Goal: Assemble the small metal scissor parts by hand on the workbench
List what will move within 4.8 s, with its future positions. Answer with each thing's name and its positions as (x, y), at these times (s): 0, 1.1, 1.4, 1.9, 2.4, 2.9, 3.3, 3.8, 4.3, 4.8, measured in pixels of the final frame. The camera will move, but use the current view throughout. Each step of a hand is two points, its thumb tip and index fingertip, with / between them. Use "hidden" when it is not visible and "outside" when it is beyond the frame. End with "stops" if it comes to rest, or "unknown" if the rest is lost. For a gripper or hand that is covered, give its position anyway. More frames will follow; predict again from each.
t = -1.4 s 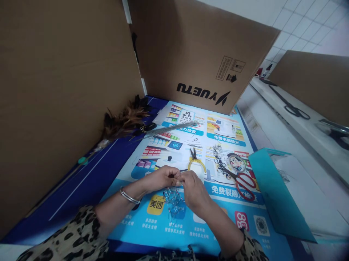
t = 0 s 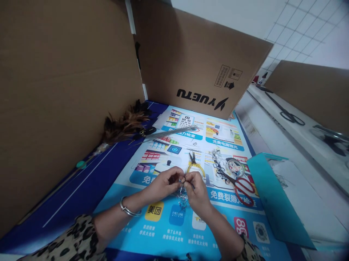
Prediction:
bunch of small silver metal parts: (183, 197) (182, 197) (182, 198) (182, 196) (181, 196) (181, 197) (181, 196) (181, 199) (181, 187) (179, 183)
thin black tie: (183, 179) (183, 181) (184, 180) (184, 177) (183, 177) (183, 177) (183, 176) (190, 178) (183, 175) (183, 178)
left hand: (182, 184)/(183, 180) (181, 185)/(182, 180) (180, 183)/(182, 180) (179, 181)/(180, 179) (179, 181)/(180, 179) (178, 181)/(180, 179) (179, 181)/(180, 179) (180, 184)/(182, 182) (177, 179)/(181, 178) (175, 174)/(177, 174)
right hand: (186, 182)/(186, 180) (188, 181)/(187, 180) (189, 180)/(188, 179) (191, 177)/(186, 176) (187, 181)/(184, 180) (186, 181)/(183, 179) (187, 181)/(183, 179) (205, 173)/(202, 171) (192, 179)/(189, 179) (189, 177)/(190, 176)

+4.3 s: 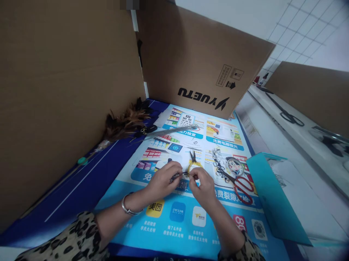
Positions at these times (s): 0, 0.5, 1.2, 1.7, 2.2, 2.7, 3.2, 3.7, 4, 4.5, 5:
bunch of small silver metal parts: (183, 185) (180, 182) (180, 181) (178, 180) (177, 181) (177, 180) (179, 180) (179, 181) (180, 180) (177, 175) (177, 177)
thin black tie: (184, 173) (184, 176) hidden hidden hidden (176, 178) (179, 178) (180, 177) (181, 176) (182, 175) (179, 177)
left hand: (179, 176)/(183, 176) (177, 171)/(179, 172) (180, 180)/(179, 177) (174, 176)/(179, 174) (176, 175)/(179, 174) (176, 177)/(179, 176) (175, 176)/(178, 177) (177, 178)/(179, 179) (177, 179)/(178, 180) (171, 172)/(173, 173) (172, 172)/(174, 174)
right hand: (194, 177)/(191, 176) (191, 175)/(191, 174) (186, 179)/(188, 177) (184, 180)/(186, 179) (182, 184)/(183, 183) (180, 186)/(180, 186) (183, 184)/(183, 181) (182, 185)/(180, 182) (185, 182)/(182, 183) (192, 180)/(191, 181) (186, 183)/(187, 185)

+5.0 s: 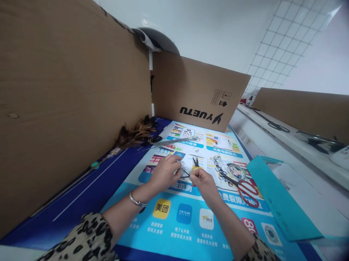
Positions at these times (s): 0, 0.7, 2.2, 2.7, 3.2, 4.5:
bunch of small silver metal parts: (183, 173) (187, 170) (190, 164) stops
left hand: (179, 169)/(181, 171) (182, 171)/(184, 172) (186, 171)/(186, 176) (185, 170)/(186, 174) (186, 174)/(187, 176) (182, 177)/(184, 180)
right hand: (193, 175)/(193, 178) (189, 176)/(190, 178) (184, 184)/(181, 185) (178, 191)/(176, 194) (189, 180)/(186, 181) (189, 182)/(187, 181)

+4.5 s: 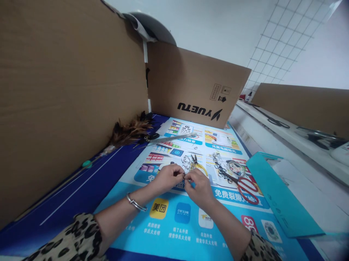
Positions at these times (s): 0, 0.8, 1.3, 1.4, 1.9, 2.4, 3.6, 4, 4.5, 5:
bunch of small silver metal parts: (187, 162) (187, 162) (187, 162) (187, 162) (187, 162) (187, 162) (187, 162) (187, 162) (187, 162) (190, 149)
right hand: (188, 180)/(185, 180) (183, 186)/(180, 188) (192, 176)/(190, 175) (192, 175)/(190, 175) (191, 176)/(188, 177) (191, 178)/(188, 178) (191, 176)/(188, 177) (192, 177)/(188, 178) (191, 177)/(188, 179) (189, 172)/(185, 171)

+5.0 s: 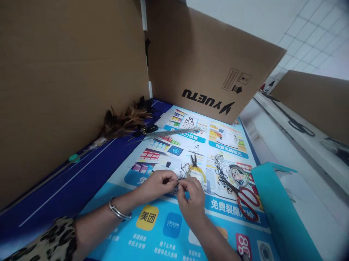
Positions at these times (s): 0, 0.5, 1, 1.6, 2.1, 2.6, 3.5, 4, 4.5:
bunch of small silver metal parts: (184, 171) (181, 166) (181, 166) (181, 166) (181, 166) (181, 166) (178, 188) (179, 193) (177, 193)
thin black tie: (178, 181) (178, 179) (180, 178) (182, 181) (181, 179) (180, 178) (183, 178) (186, 182) (185, 180)
left hand: (175, 182)/(171, 186) (177, 178)/(175, 182) (177, 176)/(177, 180) (180, 179)/(179, 184) (180, 179)/(182, 184) (178, 179)/(180, 178) (179, 183)/(182, 176) (177, 188)/(181, 190) (179, 185)/(184, 189)
right hand: (183, 186)/(179, 185) (172, 198)/(169, 200) (156, 215)/(157, 213) (180, 192)/(176, 195) (183, 189)/(178, 187) (184, 187)/(181, 187) (187, 186)/(185, 183) (196, 183)/(193, 186) (185, 192)/(181, 195)

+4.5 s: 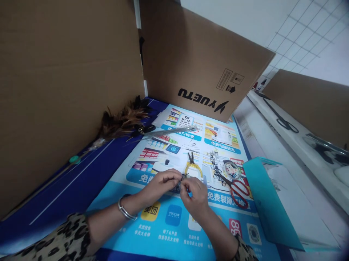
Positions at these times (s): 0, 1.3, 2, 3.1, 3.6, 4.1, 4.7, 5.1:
bunch of small silver metal parts: (178, 187) (184, 176) (182, 179) (180, 178) (179, 180) (181, 177) (178, 176) (178, 173)
left hand: (179, 181)/(183, 183) (177, 174)/(175, 173) (179, 176)/(180, 175) (177, 180)/(175, 179) (176, 180)/(175, 179) (174, 177)/(174, 175) (174, 175)/(173, 174) (175, 174)/(173, 171)
right hand: (184, 186)/(181, 189) (180, 184)/(189, 165) (183, 184)/(186, 166) (185, 181)/(188, 170) (186, 181)/(186, 180) (190, 178)/(191, 177) (188, 177)/(188, 174) (185, 181)/(186, 171)

